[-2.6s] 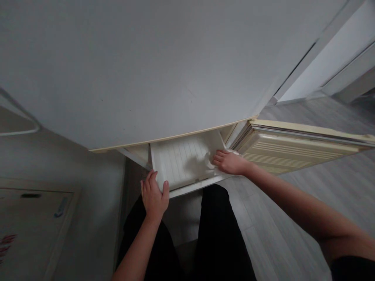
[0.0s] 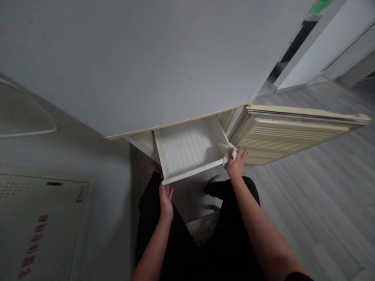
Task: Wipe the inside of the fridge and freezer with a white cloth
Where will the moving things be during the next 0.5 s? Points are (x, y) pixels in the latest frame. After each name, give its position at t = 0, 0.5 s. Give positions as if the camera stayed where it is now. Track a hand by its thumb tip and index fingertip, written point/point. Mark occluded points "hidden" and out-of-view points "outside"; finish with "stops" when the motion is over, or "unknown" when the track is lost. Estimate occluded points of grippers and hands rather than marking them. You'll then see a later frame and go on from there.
white cloth: (229, 153) (168, 182)
right hand: (232, 156)/(239, 148) (162, 196)/(159, 178)

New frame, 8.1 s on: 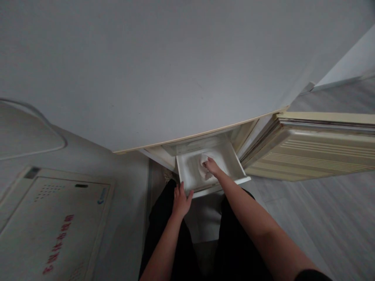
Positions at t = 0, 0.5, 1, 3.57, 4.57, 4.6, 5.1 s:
white cloth: (205, 167) (195, 161) (209, 154) (212, 159) (216, 162) (215, 161) (194, 167)
left hand: (191, 190)/(185, 183) (189, 188)/(187, 183) (187, 190)/(186, 182) (231, 218)/(223, 228) (196, 198)/(194, 192) (196, 198)/(194, 192) (195, 197)/(193, 185)
right hand: (204, 159)/(200, 163) (183, 167)/(182, 158) (208, 152)/(218, 145) (204, 168)/(211, 150) (216, 178)/(213, 156) (216, 178)/(211, 156) (189, 179)/(186, 173)

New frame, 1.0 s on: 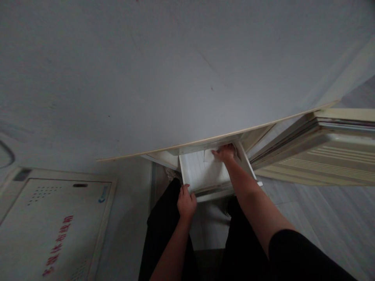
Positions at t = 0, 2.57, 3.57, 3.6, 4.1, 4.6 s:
white cloth: (216, 154) (218, 159) (223, 163) (222, 162) (198, 168) (198, 171)
left hand: (190, 195)/(190, 186) (240, 236)/(231, 246) (200, 204)/(198, 197) (200, 204)/(198, 197) (199, 202)/(197, 189) (200, 203)/(198, 193)
right hand: (214, 152)/(225, 144) (209, 169)/(217, 149) (223, 181)/(220, 156) (222, 181)/(218, 156) (192, 180)/(190, 173) (191, 181)/(189, 173)

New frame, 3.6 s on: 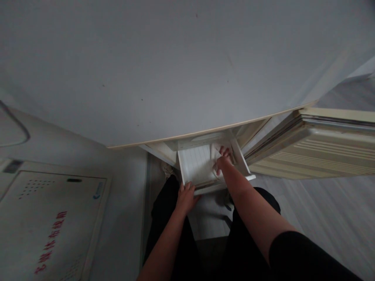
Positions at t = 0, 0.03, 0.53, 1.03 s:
white cloth: (219, 159) (218, 158) (196, 164) (195, 167)
left hand: (198, 197)/(196, 190) (198, 197)/(196, 190) (198, 195)/(195, 183) (198, 196)/(195, 187)
right hand: (219, 176)/(216, 153) (218, 176)/(214, 153) (190, 175)/(187, 169) (189, 176)/(186, 169)

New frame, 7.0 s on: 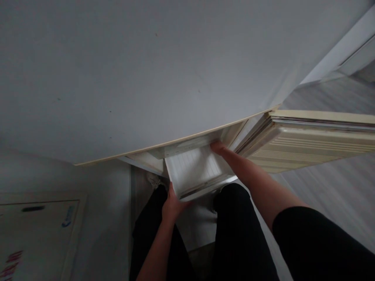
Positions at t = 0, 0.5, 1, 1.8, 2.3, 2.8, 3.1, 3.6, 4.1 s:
white cloth: hidden (220, 159) (236, 174) (194, 194) (245, 172) (231, 185) (226, 189) (217, 163) (215, 161)
white plastic freezer drawer: (198, 170) (198, 170) (198, 170) (198, 170) (198, 170) (198, 170) (198, 170) (197, 159) (194, 155)
left hand: (190, 202)/(171, 182) (190, 201)/(170, 182) (191, 202)/(171, 183) (172, 204)/(173, 190) (186, 203)/(178, 192) (198, 204)/(198, 194) (209, 205)/(211, 201) (200, 166)/(202, 166) unknown

